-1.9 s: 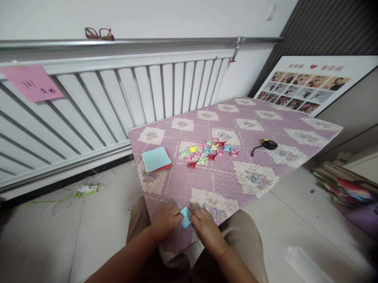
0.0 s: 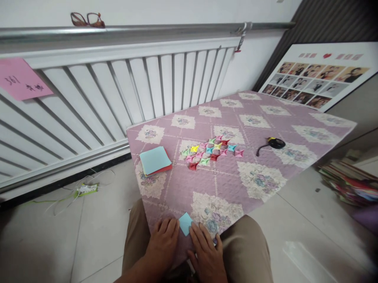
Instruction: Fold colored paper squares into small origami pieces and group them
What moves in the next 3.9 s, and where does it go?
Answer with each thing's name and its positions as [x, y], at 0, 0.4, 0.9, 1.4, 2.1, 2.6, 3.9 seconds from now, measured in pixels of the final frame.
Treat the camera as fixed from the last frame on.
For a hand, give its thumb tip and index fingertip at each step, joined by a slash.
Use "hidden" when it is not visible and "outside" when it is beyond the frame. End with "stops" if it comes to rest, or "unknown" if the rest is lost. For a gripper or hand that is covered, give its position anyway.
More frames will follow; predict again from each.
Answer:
left hand: [175, 237]/[179, 223] [181, 225]/[179, 223] [180, 226]/[180, 219] [180, 226]/[180, 226] [177, 230]/[179, 232] [175, 226]/[176, 231] [177, 222]/[174, 222]
right hand: [193, 246]/[188, 230] [192, 225]/[191, 227] [193, 224]/[193, 223] [191, 226]/[189, 229] [192, 230]/[188, 230] [191, 225]/[191, 228] [189, 221]/[192, 228]

